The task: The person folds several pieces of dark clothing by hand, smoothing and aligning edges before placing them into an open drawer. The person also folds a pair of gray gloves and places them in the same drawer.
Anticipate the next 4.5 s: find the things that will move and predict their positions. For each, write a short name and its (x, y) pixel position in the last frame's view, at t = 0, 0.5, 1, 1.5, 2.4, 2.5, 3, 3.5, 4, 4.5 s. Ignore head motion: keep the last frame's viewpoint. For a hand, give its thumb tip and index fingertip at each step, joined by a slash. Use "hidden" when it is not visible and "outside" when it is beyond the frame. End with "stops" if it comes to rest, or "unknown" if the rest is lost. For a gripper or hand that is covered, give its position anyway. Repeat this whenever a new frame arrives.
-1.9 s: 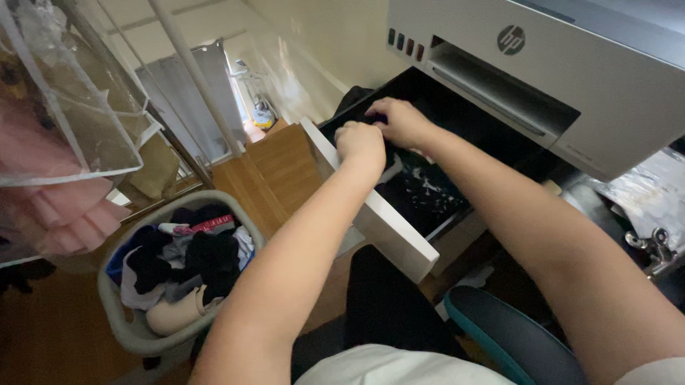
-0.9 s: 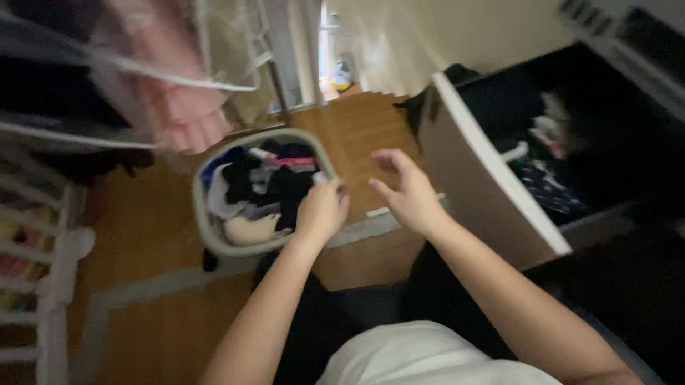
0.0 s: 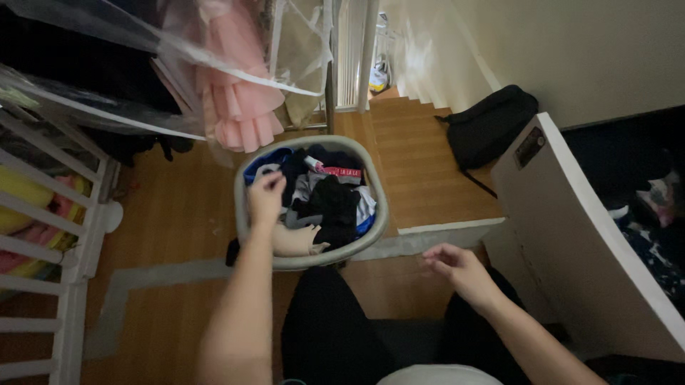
black underwear: (292, 173) (348, 194) (509, 245) (490, 292) (531, 288) (540, 290) (527, 261) (509, 261) (487, 242) (505, 235)
left hand: (284, 180)/(280, 174) (345, 148)/(348, 132) (481, 253)/(471, 152) (455, 258)/(470, 236) (424, 295)/(415, 246) (433, 288)/(421, 235) (415, 235)/(407, 223) (428, 263)/(421, 228) (391, 223)/(393, 210) (349, 227)/(380, 229)
right hand: (430, 262)/(424, 261) (404, 238)/(417, 194) (546, 266)/(500, 228) (535, 343)/(514, 261) (619, 256)/(621, 247) (636, 253)/(633, 246) (647, 243)/(644, 239) (635, 241)/(616, 233) (649, 234)/(625, 216) (673, 227)/(645, 210)

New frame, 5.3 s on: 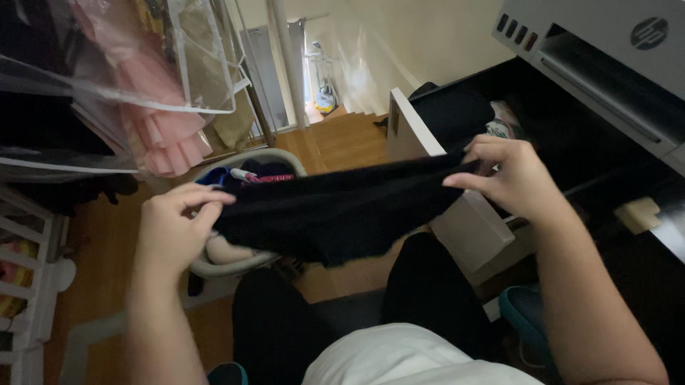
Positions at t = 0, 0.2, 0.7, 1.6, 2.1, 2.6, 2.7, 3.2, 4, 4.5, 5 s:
black underwear: (342, 212) (350, 227) (356, 207) (376, 218) (367, 217) (364, 215) (363, 211) (352, 227) (369, 260) (310, 195) (327, 201)
left hand: (216, 202)/(228, 190) (226, 216)/(223, 220) (250, 206)/(238, 198) (281, 249)/(269, 242) (271, 237)/(261, 230) (259, 214)/(255, 198) (253, 207)/(247, 195) (249, 187)/(245, 173) (339, 255)/(361, 233) (224, 172)/(229, 173) (199, 175)/(215, 167)
right hand: (450, 186)/(466, 173) (463, 180)/(485, 185) (462, 167)/(472, 171) (454, 178)/(469, 172) (451, 177)/(464, 171) (464, 156)/(472, 143) (467, 153)/(475, 134) (436, 175)/(432, 163) (372, 231)/(371, 201) (440, 162)/(434, 157) (459, 153)/(464, 158)

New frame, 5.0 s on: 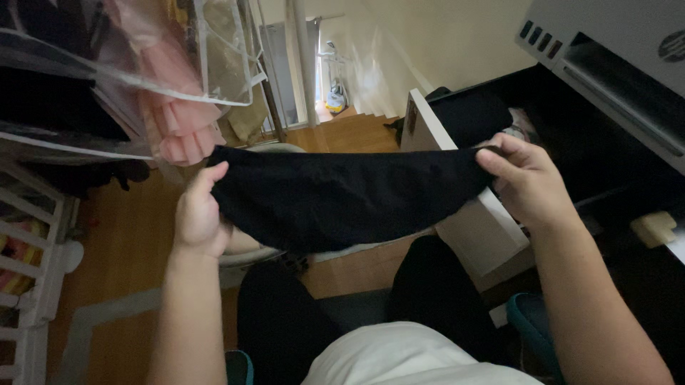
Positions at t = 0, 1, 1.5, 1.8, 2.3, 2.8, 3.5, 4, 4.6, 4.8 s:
black underwear: (345, 197) (393, 218) (389, 225) (387, 234) (404, 225) (365, 182) (359, 187) (374, 196) (397, 204) (381, 231)
left hand: (220, 165)/(235, 158) (277, 193)/(284, 171) (271, 227)/(288, 219) (264, 216)/(280, 213) (271, 209)/(282, 203) (234, 179)/(243, 170) (244, 172)/(239, 161) (268, 186)/(280, 189) (388, 242)/(387, 230) (373, 220)/(359, 185)
right hand: (479, 154)/(483, 159) (486, 148)/(490, 148) (482, 165)/(515, 172) (482, 190)/(501, 195) (536, 183)/(541, 183) (480, 146)/(495, 143) (484, 145)/(498, 128) (481, 142)/(486, 136) (433, 171)/(431, 160) (405, 195)/(403, 183)

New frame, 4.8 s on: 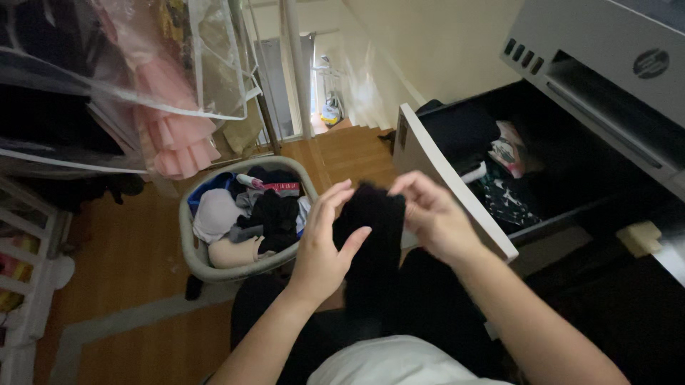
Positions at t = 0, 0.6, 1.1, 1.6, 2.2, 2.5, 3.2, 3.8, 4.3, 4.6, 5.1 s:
black underwear: (374, 241) (335, 236) (325, 242) (280, 232) (298, 224) (322, 216) (340, 246) (378, 238) (361, 220) (350, 231) (348, 230)
left hand: (365, 230)/(350, 196) (330, 197)/(315, 196) (295, 187)/(292, 190) (168, 167)/(172, 156) (178, 171)/(198, 161) (194, 171)/(203, 163) (354, 229)/(347, 216) (315, 207)/(342, 216) (314, 210)/(319, 190) (299, 200)/(315, 189) (311, 211)/(308, 193)
right hand: (396, 204)/(394, 193) (355, 249)/(356, 244) (366, 237)/(368, 219) (400, 231)/(392, 216) (429, 211)/(436, 207) (439, 176)/(454, 174) (345, 271)/(343, 218) (397, 195)/(385, 186) (400, 197)/(402, 165) (388, 218)/(387, 180) (385, 218)/(380, 203)

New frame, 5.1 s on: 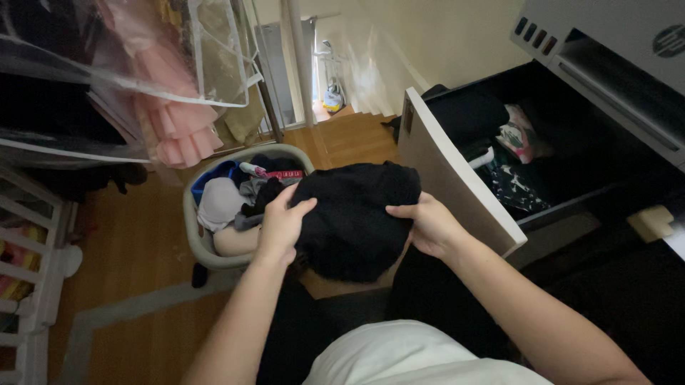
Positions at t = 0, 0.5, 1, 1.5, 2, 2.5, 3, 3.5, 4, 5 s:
black underwear: (353, 219) (378, 214) (395, 192) (392, 196) (384, 224) (375, 239) (364, 230) (339, 218) (313, 201) (318, 197)
left hand: (316, 199)/(313, 181) (390, 235)/(381, 198) (391, 246)/(356, 191) (330, 223)/(336, 211) (350, 210)/(348, 178) (311, 206)/(324, 209) (299, 176)/(301, 171) (307, 179)/(339, 175) (251, 170)/(279, 159) (263, 172)/(296, 157)
right hand: (391, 207)/(385, 192) (389, 193)/(378, 198) (411, 177)/(405, 160) (442, 159)/(427, 148) (399, 190)/(388, 180) (380, 220)/(367, 209) (379, 233)/(365, 201) (363, 266)/(346, 243) (373, 241)/(360, 228) (390, 230)/(385, 222)

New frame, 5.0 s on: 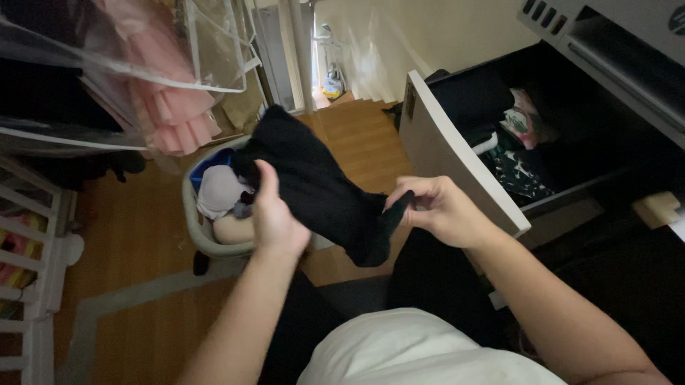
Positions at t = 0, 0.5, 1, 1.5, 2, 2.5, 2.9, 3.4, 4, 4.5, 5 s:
black underwear: (316, 187) (341, 195) (364, 212) (405, 211) (395, 209) (406, 209) (390, 207) (376, 194) (376, 203) (380, 211) (381, 207)
left hand: (259, 162)/(294, 146) (302, 177)/(334, 165) (345, 192)/(356, 175) (390, 270)/(403, 221) (375, 242)/(396, 223) (387, 239)/(391, 217) (382, 215)/(372, 204) (384, 219)/(370, 203) (357, 199)/(354, 177) (350, 219)/(368, 205) (344, 214)/(365, 204)
right hand: (389, 220)/(385, 212) (367, 218)/(376, 216) (370, 219)/(379, 216) (408, 185)/(391, 186) (401, 191)/(388, 177) (399, 205)/(390, 183) (404, 221)/(389, 191) (403, 188)/(390, 172) (393, 193)/(382, 176) (407, 199)/(402, 191) (424, 196)/(393, 186)

